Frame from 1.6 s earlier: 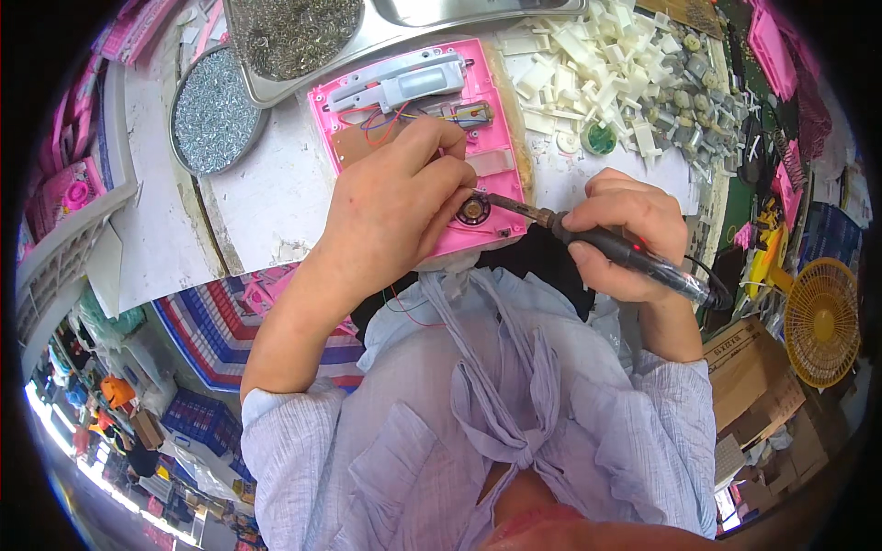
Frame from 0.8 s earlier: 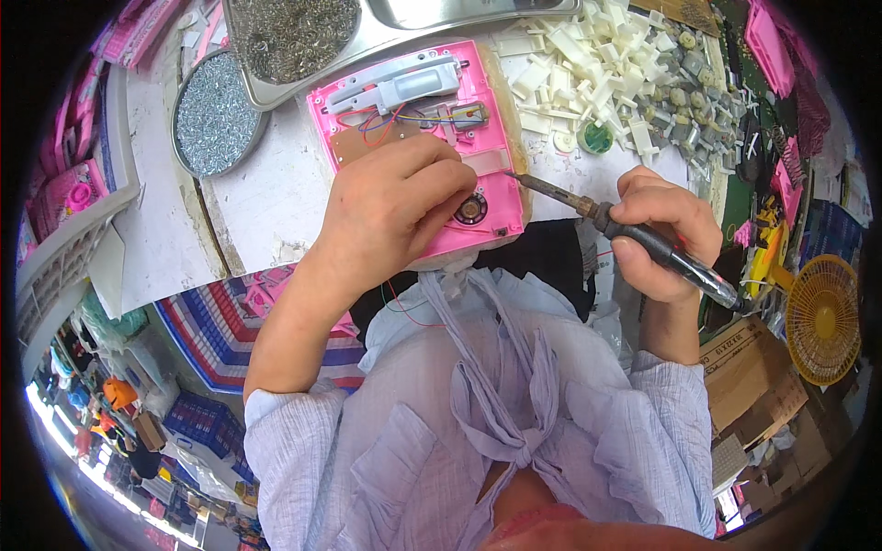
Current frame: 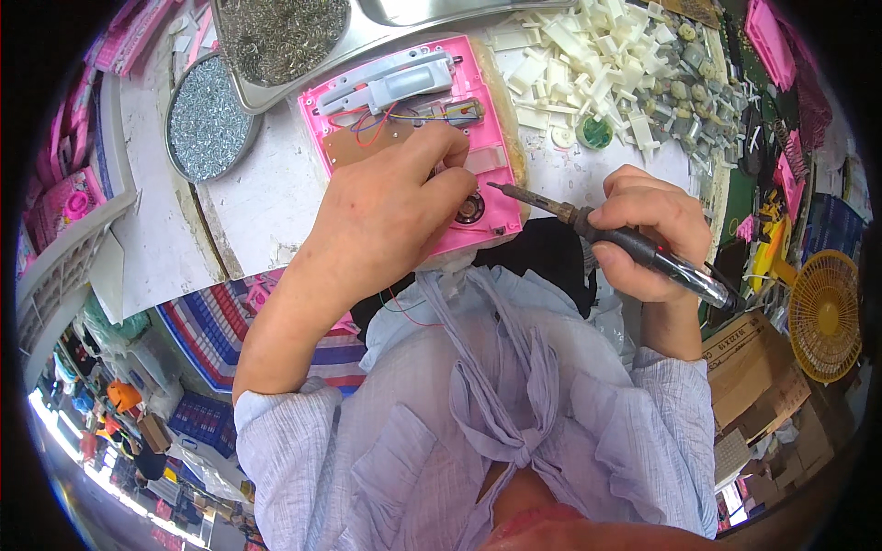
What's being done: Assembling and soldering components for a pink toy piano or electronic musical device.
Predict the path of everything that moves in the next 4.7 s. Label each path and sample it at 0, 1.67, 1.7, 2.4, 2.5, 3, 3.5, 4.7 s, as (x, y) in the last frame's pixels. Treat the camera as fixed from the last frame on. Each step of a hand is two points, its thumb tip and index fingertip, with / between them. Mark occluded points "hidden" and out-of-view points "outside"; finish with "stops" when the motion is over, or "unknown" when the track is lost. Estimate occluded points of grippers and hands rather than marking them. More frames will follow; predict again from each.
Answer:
black soldering iron: (623, 240) (637, 230) (637, 229) (662, 230) (677, 230) (815, 289) (805, 196) (805, 196)
left hand: (446, 204)/(460, 188) (446, 199)/(458, 186) (445, 199)/(457, 186) (409, 214)/(414, 185) (417, 214)/(426, 185) (409, 200)/(427, 176) (411, 210)/(426, 186) (444, 133)/(450, 109)
right hand: (591, 245)/(597, 214) (598, 232)/(603, 197) (601, 230)/(607, 196) (637, 228)/(645, 191) (657, 229)/(665, 189) (821, 260)/(821, 255) (783, 214)/(779, 188) (484, 114)/(506, 107)

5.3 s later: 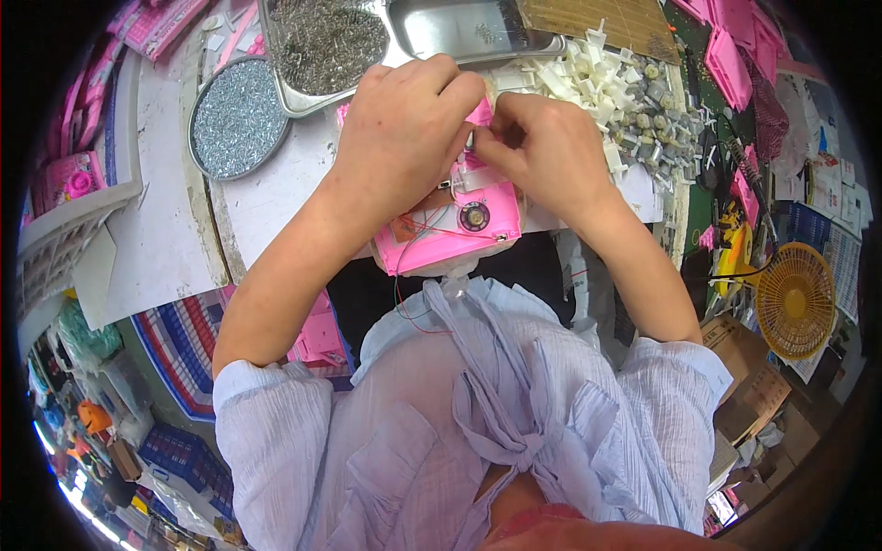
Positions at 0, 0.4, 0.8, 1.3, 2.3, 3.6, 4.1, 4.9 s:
pink plastic back cover: hidden hidden hidden (787, 53) (602, 4) (651, 46) (644, 59) (596, 38)
left hand: (465, 123)/(465, 101) (454, 125)/(446, 100) (448, 134)/(441, 112) (453, 121)/(442, 99) (442, 137)/(441, 108) unknown
right hand: (480, 140)/(504, 130) (665, 28)/(674, 20) (708, 61)/(719, 54) (801, 77)/(798, 78) (670, 78)/(660, 61) (702, 119)/(701, 105) (693, 119)/(695, 106) (667, 99)/(663, 81)

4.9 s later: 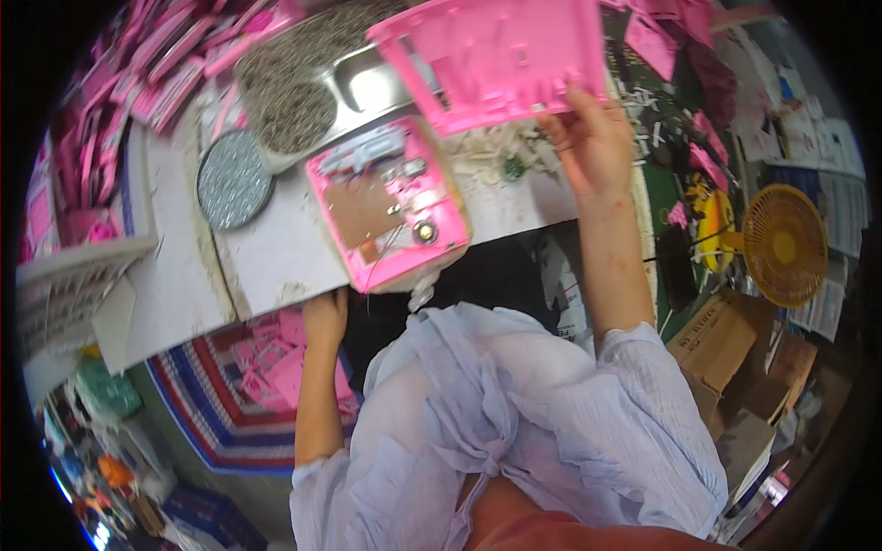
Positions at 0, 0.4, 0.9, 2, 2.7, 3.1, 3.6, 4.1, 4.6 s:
pink plastic back cover: (499, 58) (462, 45) (408, 52) (451, 70) (438, 69) (439, 71) (443, 75) stops
left hand: (344, 288)/(333, 289) (327, 363)/(323, 338) (479, 236)/(442, 136) (522, 225)/(451, 125) (496, 227)/(443, 138) (449, 239)/(411, 190) (451, 219)/(408, 177) (439, 220)/(402, 178) (336, 195)/(328, 177)
right hand: (574, 89)/(566, 75) (538, 76)/(526, 62) (493, 68)/(482, 54) (528, 97)/(519, 82) (519, 91)/(505, 77) (519, 93)/(508, 77) stops

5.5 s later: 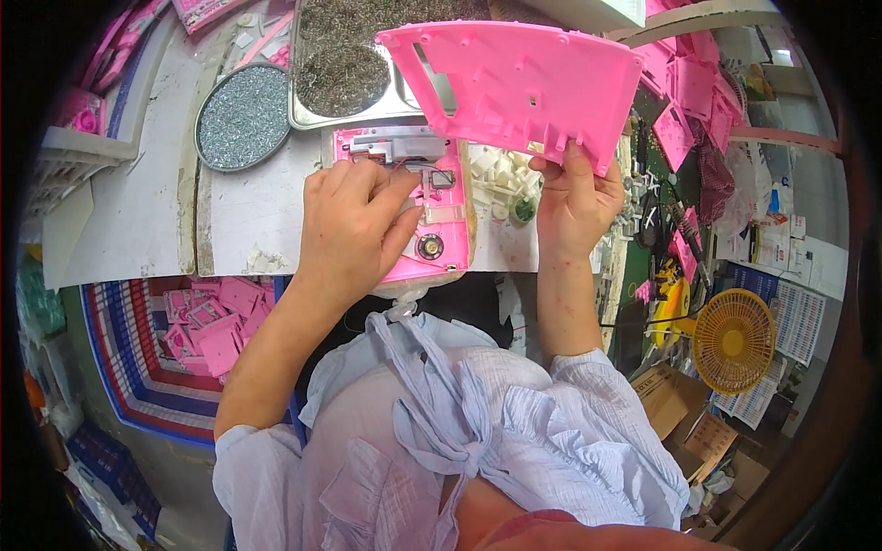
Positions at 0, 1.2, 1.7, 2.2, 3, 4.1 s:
pink plastic back cover: (517, 90) (545, 80) (562, 91) (524, 84) (415, 130) (595, 155)
left hand: (412, 211)/(414, 179) (508, 223)/(480, 133) (514, 249)/(486, 157) (293, 157)/(341, 140) (365, 106)/(398, 96) (405, 170)/(394, 139)
right hand: (575, 145)/(576, 128) (580, 149)/(584, 131) (596, 162)/(602, 142) (577, 150)/(578, 131) (483, 222)/(482, 166) (617, 200)/(598, 163)

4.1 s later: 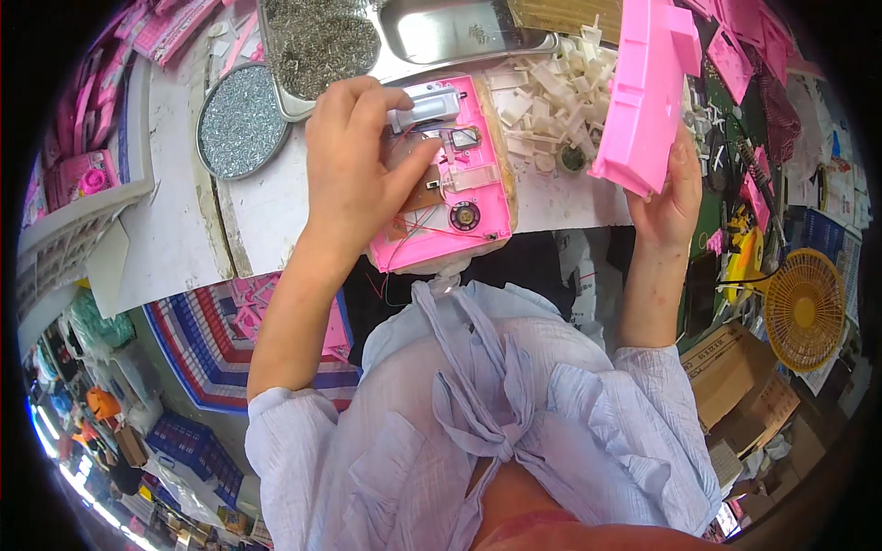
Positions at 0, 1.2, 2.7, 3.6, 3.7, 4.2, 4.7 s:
pink plastic back cover: (648, 90) (630, 103) (419, 175) stops
left hand: (425, 134)/(400, 105) (435, 237)/(435, 191) (397, 222)/(350, 166) (264, 130)/(256, 131) (262, 133)/(255, 132) (245, 140)/(242, 148) (341, 146)/(337, 148)
right hand: (679, 145)/(653, 100) (671, 153)/(654, 101) (479, 186)/(466, 132) (271, 106)/(276, 92) (252, 105)/(259, 95) (294, 34)/(298, 28) (507, 73)/(508, 72)

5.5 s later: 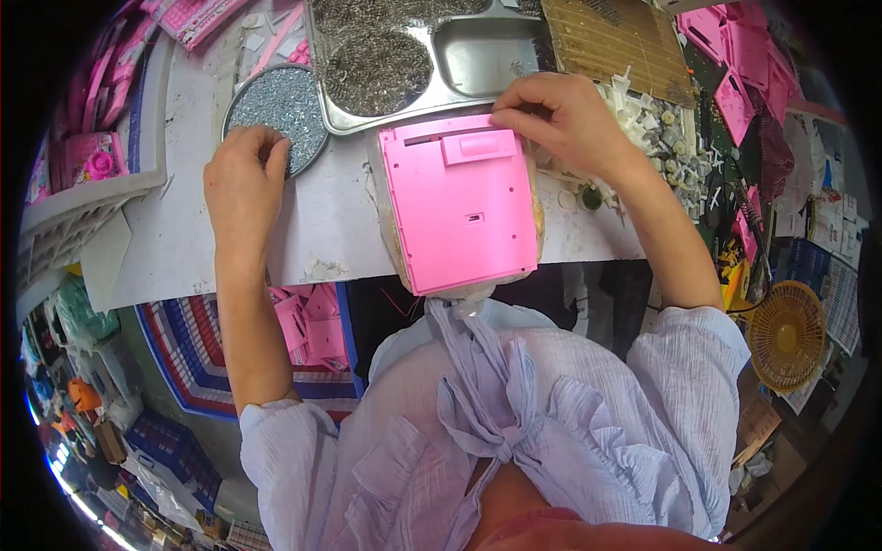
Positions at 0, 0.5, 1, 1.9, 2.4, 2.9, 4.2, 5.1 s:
dark gray electric screwdriver: hidden hidden hidden hidden hidden hidden (723, 255) (703, 328)
left hand: (284, 143)/(274, 145) (287, 187)/(281, 186) (478, 225)/(474, 219) (488, 264)/(510, 238) (247, 125)/(239, 122) (242, 113)/(237, 111) (289, 128)/(280, 125) (430, 230)/(426, 213)
right hand: (505, 116)/(499, 104) (290, 114)/(294, 109) (406, 95)/(402, 79) (537, 189)/(537, 167) unknown

